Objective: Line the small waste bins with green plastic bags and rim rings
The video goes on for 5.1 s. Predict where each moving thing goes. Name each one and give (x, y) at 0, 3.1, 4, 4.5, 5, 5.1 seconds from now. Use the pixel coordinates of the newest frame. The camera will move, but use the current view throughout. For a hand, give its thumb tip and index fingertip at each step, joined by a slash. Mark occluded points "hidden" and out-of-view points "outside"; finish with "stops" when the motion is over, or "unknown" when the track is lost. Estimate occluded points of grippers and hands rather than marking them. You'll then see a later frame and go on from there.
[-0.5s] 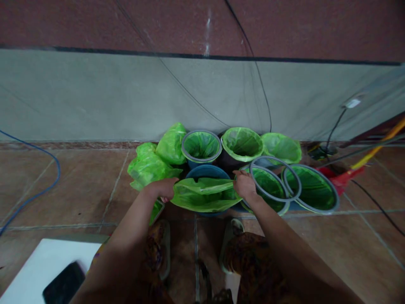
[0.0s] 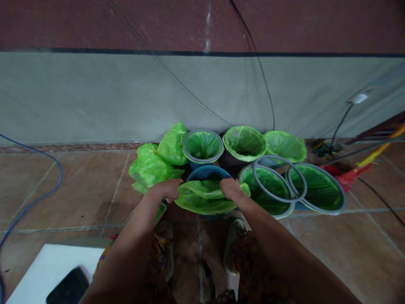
filled green drawstring bag: (208, 197) (202, 197) (211, 193) (212, 196) (202, 190) (202, 191)
left hand: (179, 199)/(184, 190) (175, 201)/(182, 192) (209, 183)/(209, 175) (219, 187)/(222, 189) (221, 206)/(222, 210) (221, 211)/(223, 214)

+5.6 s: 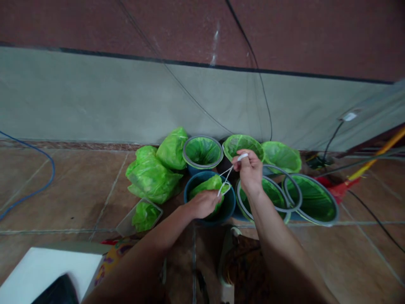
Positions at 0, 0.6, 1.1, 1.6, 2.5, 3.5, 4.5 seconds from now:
filled green drawstring bag: (209, 191) (210, 200) stops
left hand: (220, 198)/(220, 205) (210, 171)/(212, 180) (218, 183)/(219, 189) (210, 181)/(211, 184) (209, 186)/(208, 185) (208, 178)/(205, 184) (212, 182)/(212, 181)
right hand: (243, 152)/(240, 155) (236, 154)/(222, 169) (216, 175)/(209, 161) (218, 187)/(216, 192) (210, 185)/(204, 186) (221, 175)/(216, 178) (214, 182)/(210, 182)

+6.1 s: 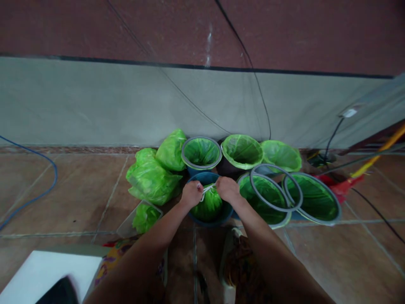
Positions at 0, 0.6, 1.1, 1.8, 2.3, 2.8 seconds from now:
filled green drawstring bag: (208, 203) (208, 204) (206, 203) (202, 207) (199, 201) (199, 208)
left hand: (200, 190)/(203, 192) (209, 193)/(207, 194) unknown
right hand: (220, 183)/(219, 185) (211, 187)/(206, 185) (211, 186)/(209, 189) (205, 188)/(202, 168) unknown

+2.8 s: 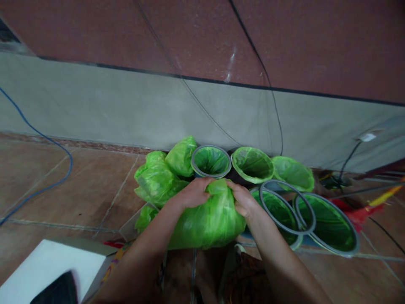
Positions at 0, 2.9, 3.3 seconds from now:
filled green drawstring bag: (209, 218) (124, 189) (124, 189)
left hand: (214, 196)/(223, 188) (74, 156)/(79, 157) (78, 155)/(82, 154)
right hand: (223, 179)/(215, 189) (146, 210)/(143, 210) (141, 224)/(140, 223)

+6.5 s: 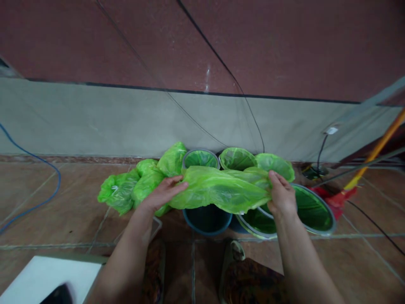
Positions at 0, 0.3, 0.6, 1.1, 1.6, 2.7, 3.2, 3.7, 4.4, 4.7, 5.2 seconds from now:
empty green plastic bag: (221, 189) (222, 194) (225, 183) (213, 173) (208, 180) (222, 201) (217, 205) (211, 185) (208, 175) (207, 178) (220, 178)
left hand: (187, 182)/(187, 181) (189, 179)/(189, 182) (176, 174)/(174, 175) (163, 174)/(161, 175) unknown

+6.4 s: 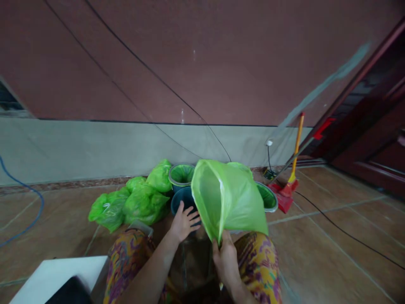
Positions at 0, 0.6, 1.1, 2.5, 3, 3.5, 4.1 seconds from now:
empty green plastic bag: (228, 198) (293, 235) (333, 263) (333, 263) (333, 263) (307, 244) (237, 209)
left hand: (183, 204)/(194, 209) (218, 219)/(218, 221) (205, 229)/(204, 230) (207, 238)/(207, 239) unknown
right hand: (217, 240)/(216, 228) (289, 240)/(288, 235) (248, 232)/(243, 234) (264, 242)/(260, 241) (297, 259)/(296, 259) (277, 224)/(276, 225) (266, 219)/(259, 210)

